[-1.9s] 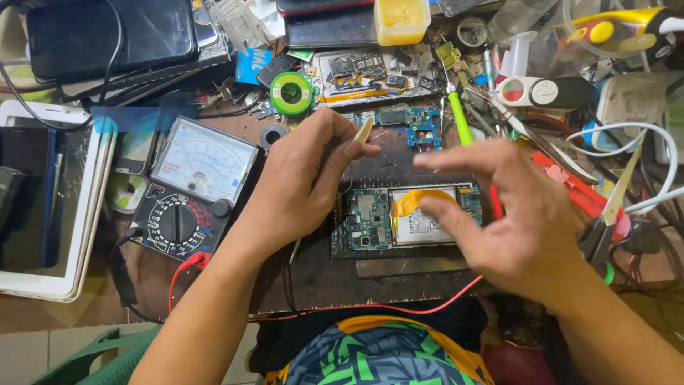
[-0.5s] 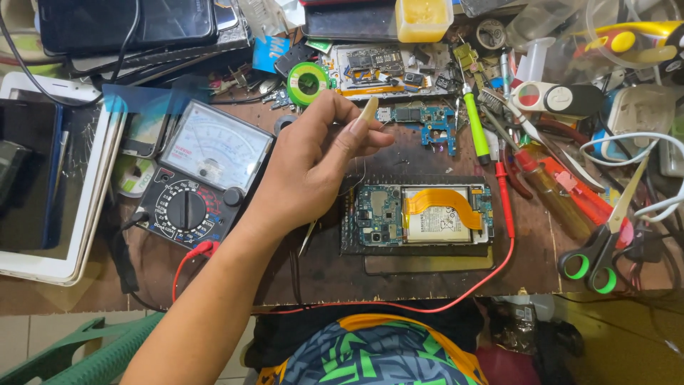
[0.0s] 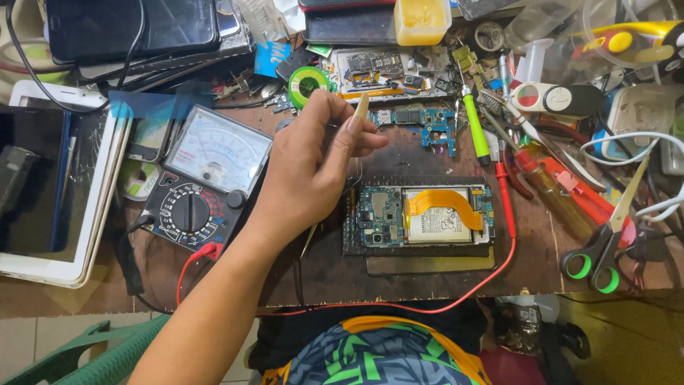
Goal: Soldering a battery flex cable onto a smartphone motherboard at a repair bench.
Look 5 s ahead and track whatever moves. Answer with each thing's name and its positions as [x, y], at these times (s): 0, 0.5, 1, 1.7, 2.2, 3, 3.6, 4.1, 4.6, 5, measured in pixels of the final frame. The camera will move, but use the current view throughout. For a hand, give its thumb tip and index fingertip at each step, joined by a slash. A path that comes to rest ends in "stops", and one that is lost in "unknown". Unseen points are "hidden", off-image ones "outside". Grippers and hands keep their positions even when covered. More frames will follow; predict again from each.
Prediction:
orange soldering iron: hidden hidden [510, 190] [513, 181] [510, 182] [509, 181] [507, 182] [517, 176] [513, 172] [501, 180]
thin jumper wire: [361, 171] [363, 170] [366, 168] [373, 162] [376, 163] [375, 164] [375, 164] [372, 171] hidden hidden
left hand: [360, 122]/[353, 134] [366, 129]/[359, 139] [364, 124]/[359, 137] [368, 124]/[366, 137] [372, 127]/[368, 138] [372, 130]/[366, 140] [372, 131]/[366, 140] [372, 129]/[369, 139] [357, 116]/[357, 128] [363, 122]/[360, 135]

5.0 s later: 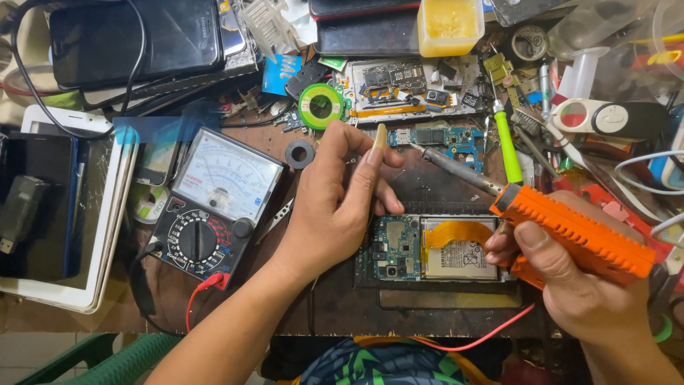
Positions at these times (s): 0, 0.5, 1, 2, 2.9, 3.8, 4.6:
orange soldering iron: [537, 211] [530, 210] [527, 209] [526, 211] [535, 211] [548, 237] [526, 234]
left hand: [377, 151]/[373, 163] [375, 149]/[371, 161] [376, 150]/[372, 162] [376, 149]/[373, 161] [375, 148]/[372, 161] [376, 166]/[384, 163] [379, 166]/[386, 165]
right hand: [526, 228]/[509, 208] [522, 227]/[506, 211] [518, 225]/[504, 217] [517, 225]/[503, 214] [526, 227]/[509, 210] [553, 266]/[507, 240] [532, 257]/[496, 235]

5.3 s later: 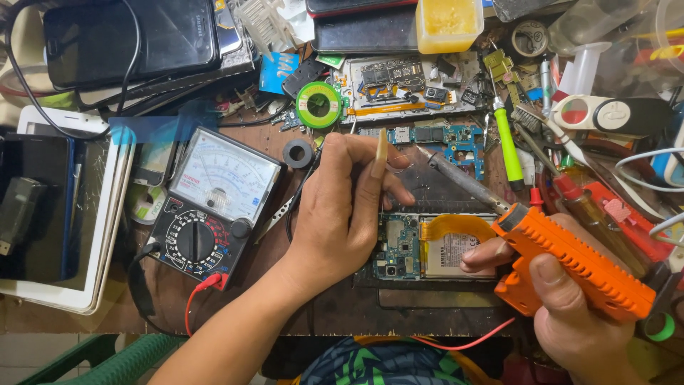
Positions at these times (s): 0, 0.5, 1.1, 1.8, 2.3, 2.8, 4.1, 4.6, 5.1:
right hand: [539, 256]/[498, 243] [529, 255]/[492, 235] [529, 256]/[491, 236] [528, 257]/[489, 236] [528, 256]/[492, 235] [552, 264]/[513, 232] [527, 261]/[484, 252] [536, 258]/[498, 237] [526, 255]/[490, 238]

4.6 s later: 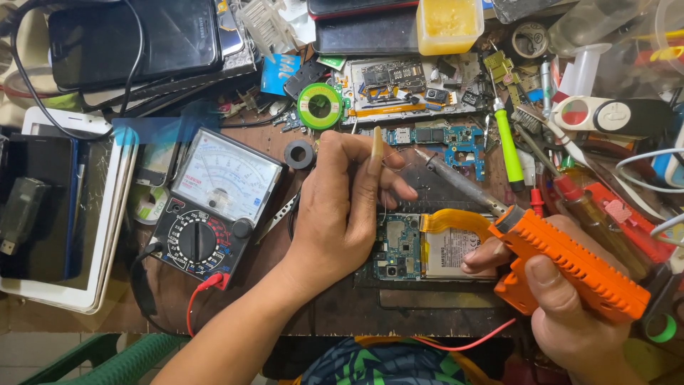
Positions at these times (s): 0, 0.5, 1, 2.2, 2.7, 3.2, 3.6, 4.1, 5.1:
orange flex cable: [465, 219] [467, 219] [465, 219] [465, 219] [466, 220] [466, 220] [466, 219] [467, 212] [468, 204]
left hand: [375, 160]/[380, 160] [381, 163]/[385, 163] [382, 164]/[387, 164] [380, 163]/[387, 164] [380, 163]/[387, 164] [380, 163]/[387, 164] [381, 163]/[385, 163] [377, 163]/[385, 161] [384, 178]/[392, 184]
right hand: [536, 259]/[499, 238] [526, 256]/[490, 239] [521, 253]/[491, 237] [523, 255]/[490, 237] [521, 253]/[488, 240] [523, 255]/[488, 239] [532, 254]/[497, 232] [548, 269]/[519, 235] [545, 265]/[504, 246]

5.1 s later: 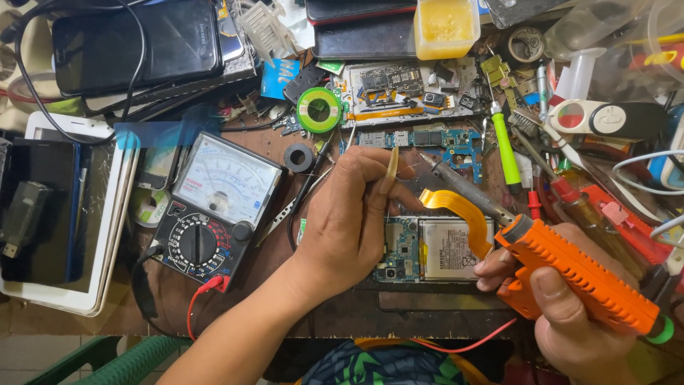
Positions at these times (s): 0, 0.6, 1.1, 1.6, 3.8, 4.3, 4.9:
orange soldering iron: [538, 243] [536, 246] [531, 245] [531, 246] hidden hidden [640, 343]
thin jumper wire: [388, 205] [389, 207] [389, 206] [389, 206] hidden hidden [365, 205]
left hand: [382, 182]/[391, 187] [384, 180]/[385, 189] [383, 179]/[386, 186] [382, 180]/[387, 186] [356, 170]/[354, 169] [334, 160]/[336, 167] [332, 172]/[326, 184]

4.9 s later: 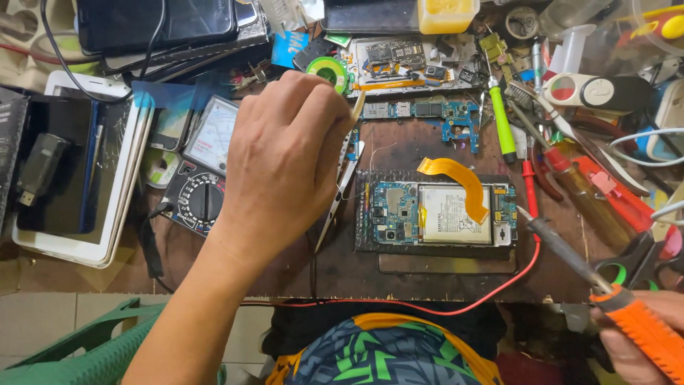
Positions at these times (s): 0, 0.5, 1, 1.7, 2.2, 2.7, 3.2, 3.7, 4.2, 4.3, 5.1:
orange soldering iron: [628, 315] [591, 276] [571, 245] [544, 227] [535, 229] [542, 225] [555, 229] [535, 219] [453, 182] [443, 176] [465, 219]
left hand: [342, 113]/[336, 127] [290, 165]/[286, 170] [332, 214]/[325, 218] [325, 211]/[323, 218] [350, 242]/[340, 221] [375, 157]/[362, 139] [382, 155]/[370, 152] [393, 195]/[384, 194] [398, 215]/[388, 187] [396, 212]/[386, 191] [288, 147]/[243, 115]
right hand: [606, 327]/[601, 314] [568, 284]/[557, 275] [545, 259]/[536, 259] [516, 242]/[537, 220] [512, 245]/[532, 220] [520, 245]/[537, 221] [531, 241]/[550, 223] [490, 248]/[509, 224] [410, 236]/[452, 189] [406, 227]/[444, 186] [421, 247]/[454, 221]

